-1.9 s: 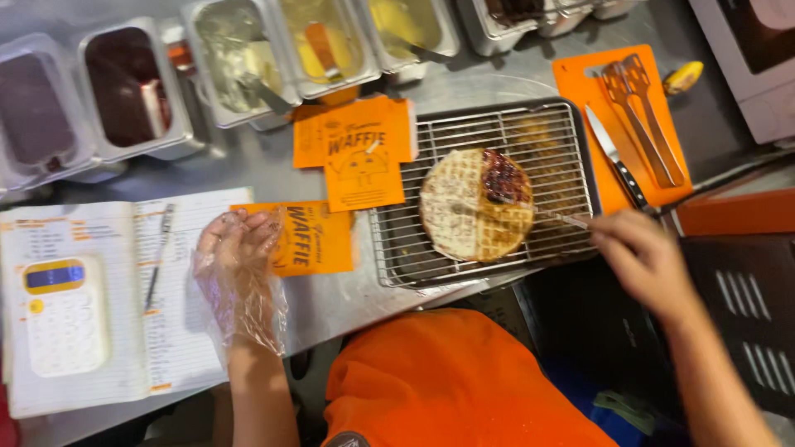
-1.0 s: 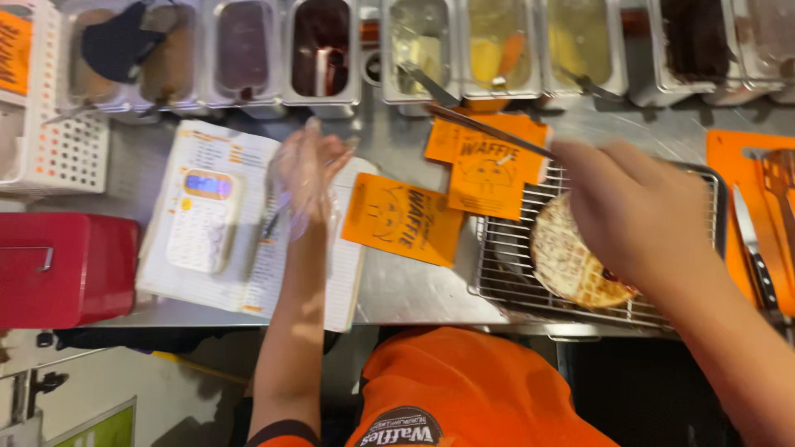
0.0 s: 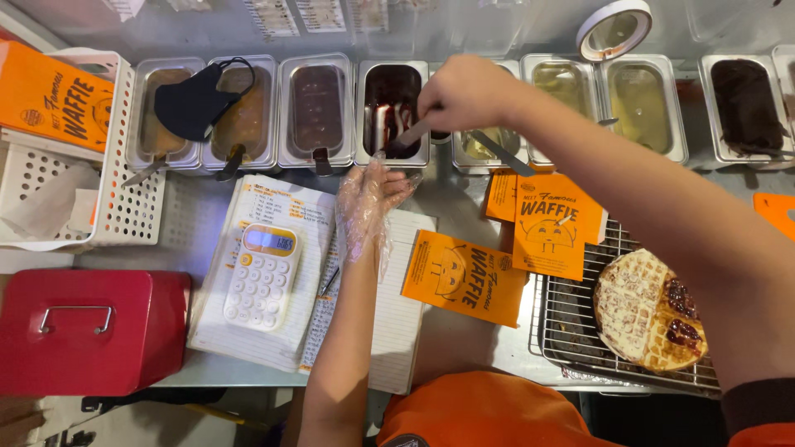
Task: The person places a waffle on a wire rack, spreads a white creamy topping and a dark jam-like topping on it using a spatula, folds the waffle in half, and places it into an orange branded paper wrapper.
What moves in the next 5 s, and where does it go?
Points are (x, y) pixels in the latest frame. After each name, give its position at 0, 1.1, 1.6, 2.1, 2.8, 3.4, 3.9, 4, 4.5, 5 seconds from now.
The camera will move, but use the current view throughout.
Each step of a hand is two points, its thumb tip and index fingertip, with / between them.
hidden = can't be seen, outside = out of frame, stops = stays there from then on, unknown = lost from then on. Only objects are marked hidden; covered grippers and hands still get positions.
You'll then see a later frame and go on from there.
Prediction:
metal spreading spatula: (416, 130) (719, 389) (739, 395) (751, 374) (714, 398) (748, 390) (750, 391) (756, 377) (753, 375) (737, 358)
left hand: (374, 161)/(385, 169) (644, 360)/(654, 357) (677, 419)/(677, 406) (682, 421)/(702, 399) (642, 393)/(652, 388) (669, 406)/(672, 401) (674, 406)/(673, 398) (673, 406)/(672, 397) (674, 406)/(672, 395) (682, 406)/(678, 394)
right hand: (434, 121)/(433, 119) outside/(768, 434) (781, 434)/(787, 416) outside/(790, 393) (762, 436)/(752, 412) (788, 443)/(788, 418) (777, 440)/(784, 416) (779, 431)/(790, 406) (790, 426)/outside (785, 397)/(780, 398)

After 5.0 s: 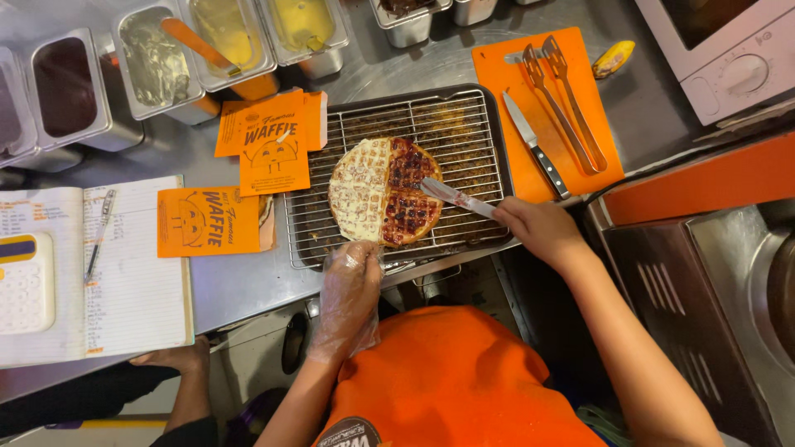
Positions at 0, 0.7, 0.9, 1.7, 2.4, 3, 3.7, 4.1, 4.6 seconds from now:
round waffle: (385, 191) (385, 191) (385, 191) (385, 191) (411, 187) (423, 192) (435, 194) (444, 189) (445, 183)
metal spreading spatula: (462, 200) (487, 184) (447, 196) (433, 242) (456, 244) (484, 244) (514, 250) (501, 178) (110, 119)
left hand: (373, 258)/(375, 251) (341, 232)/(343, 238) (321, 212)/(320, 209) (338, 201)/(334, 186) (359, 166)/(351, 148) (369, 161)/(406, 149) (443, 196)/(442, 145) (455, 207)/(445, 148) (253, 238)/(232, 201)
right hand: (501, 216)/(507, 219) (522, 195)/(524, 204) (498, 208)/(480, 189) (481, 263)/(458, 240) (503, 273)/(481, 245) (527, 279)/(513, 252) (548, 290)/(542, 263) (524, 232)/(523, 203) (113, 136)/(110, 126)

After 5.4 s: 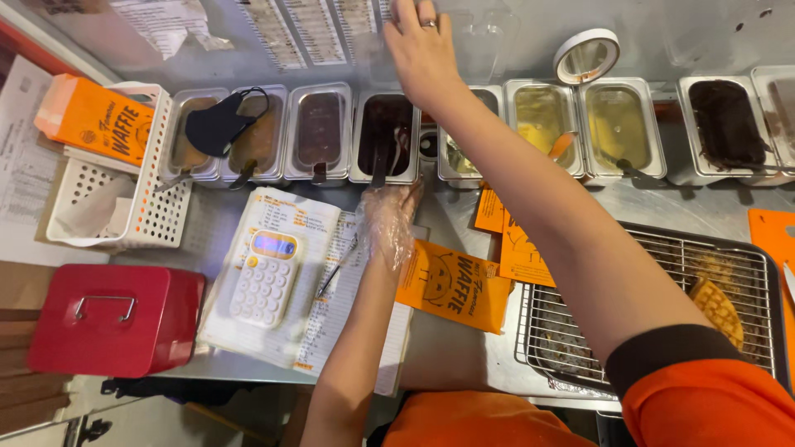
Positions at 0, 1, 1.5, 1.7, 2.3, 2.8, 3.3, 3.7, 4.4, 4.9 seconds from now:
orange paper waffle wrapper: (528, 248) (528, 248) (528, 248) (528, 248) (528, 248) (528, 248) (528, 248) (528, 248) (661, 268) (697, 309)
clear plastic container lid: (441, 37) (394, 144) stops
left hand: (396, 190)/(389, 186) (422, 282)/(454, 261) outside outside outside outside outside (555, 282)/(536, 269) (649, 294)/(686, 279) (689, 361)/(704, 314)
right hand: (402, 55)/(391, 35) (481, 287)/(486, 252) outside outside outside outside/(666, 441) outside/(660, 436) outside outside outside

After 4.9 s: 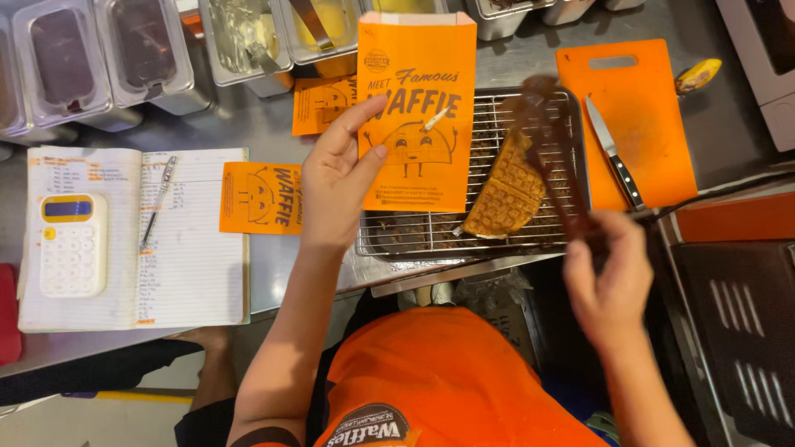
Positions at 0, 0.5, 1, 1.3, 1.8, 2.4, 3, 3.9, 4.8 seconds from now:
metal tongs: (562, 168) (475, 196) (355, 142) (297, 120) (279, 85) (286, 50) (291, 68) (424, 152) (532, 227)
orange paper waffle wrapper: (415, 114) (383, 119) (215, 101) (135, 68) (102, 54) (47, 89) (37, 120) (181, 180) (408, 216)
orange paper waffle wrapper: (328, 106) (328, 106) (328, 106) (328, 106) (328, 106) (328, 106) (328, 106) (328, 106) (357, 95)
left hand: (382, 152)/(377, 102) (371, 173)/(357, 125) (241, 150)/(203, 113) (160, 111)/(124, 79) (128, 87)/(95, 57) (93, 129)/(62, 105) (98, 156)/(72, 135) (207, 196)/(194, 134) (368, 131)/(371, 92)
right hand: (578, 239)/(598, 215) (509, 246)/(527, 224) (396, 186)/(397, 156) (334, 158)/(327, 126) (304, 117)/(290, 81) (302, 103)/(297, 74) (302, 104)/(302, 83) (448, 189)/(443, 168) (569, 279)/(564, 256)

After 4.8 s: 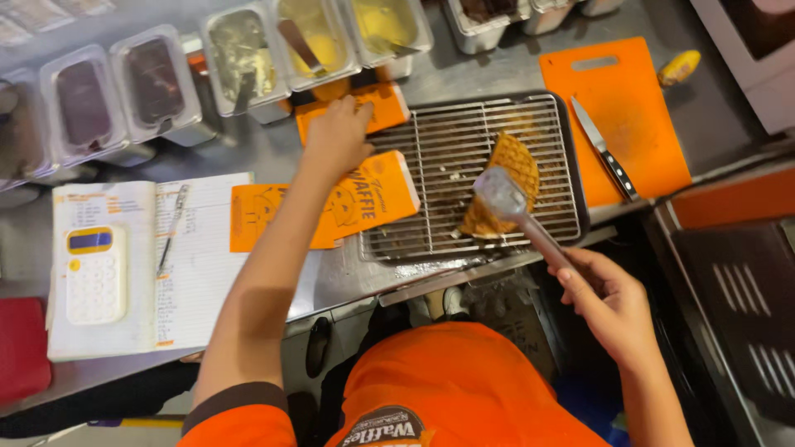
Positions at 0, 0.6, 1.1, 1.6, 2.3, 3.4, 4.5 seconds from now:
round waffle: (504, 186) (504, 186) (504, 186) (504, 186) (504, 186) (504, 186) (470, 190)
metal tongs: (528, 226) (533, 241) (512, 236) (522, 222) (536, 235) hidden (504, 237)
orange paper waffle wrapper: (355, 113) (402, 173) (402, 153) (395, 156) (402, 223) (481, 269) (312, 218)
left hand: (366, 145)/(367, 109) (406, 193)/(399, 188) (418, 175)/(426, 124) (415, 173)/(413, 128) (416, 217)/(433, 203) (463, 339)/(478, 186) (300, 206)/(269, 164)
right hand: (564, 272)/(559, 251) (563, 287)/(557, 271) (539, 277)/(537, 263) (547, 268)/(549, 250) (575, 288)/(573, 262) (538, 349)/(509, 334) (531, 283)/(542, 262)

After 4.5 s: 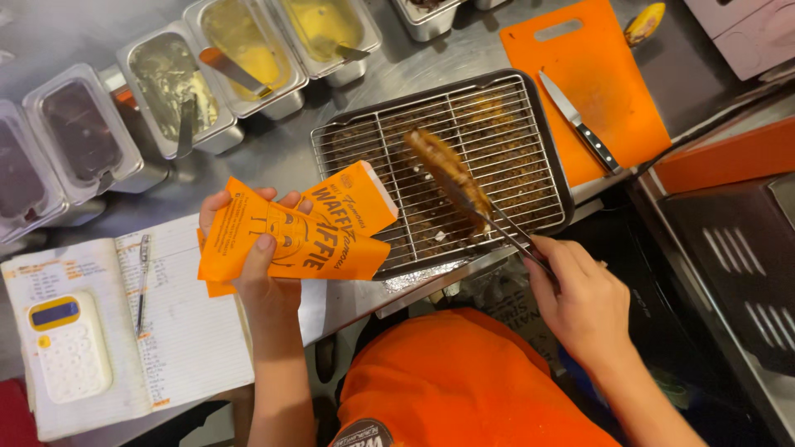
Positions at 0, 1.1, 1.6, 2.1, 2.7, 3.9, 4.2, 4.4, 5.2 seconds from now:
round waffle: (447, 176) (469, 281) (431, 224) (359, 320) (416, 261) (409, 261) (347, 275) (324, 265) (285, 240)
metal tongs: (491, 219) (510, 251) (504, 209) (478, 146) (463, 157) stops
orange paper waffle wrapper: (350, 201) (350, 201) (350, 201) (350, 201) (350, 201) (350, 201) (350, 201) (350, 201) (343, 226)
orange paper waffle wrapper: (288, 238) (376, 244) (378, 216) (326, 300) (402, 254) (383, 285) (323, 288) (299, 282) (229, 249)
left hand: (270, 235)/(227, 196) (269, 308)/(255, 161) (353, 249)/(333, 196) (265, 285)/(277, 254) (383, 282)/(374, 229) (363, 326)/(351, 275) (310, 307)/(293, 280) (277, 278)/(252, 263) (237, 215)/(230, 220)
right hand: (526, 263)/(533, 240) (521, 269)/(503, 249) (561, 238)/(532, 183) (514, 183)/(516, 150) (405, 300)/(399, 222) (409, 276)/(391, 241) (343, 305)/(333, 260) (320, 297)/(318, 249) (347, 274)/(331, 222)

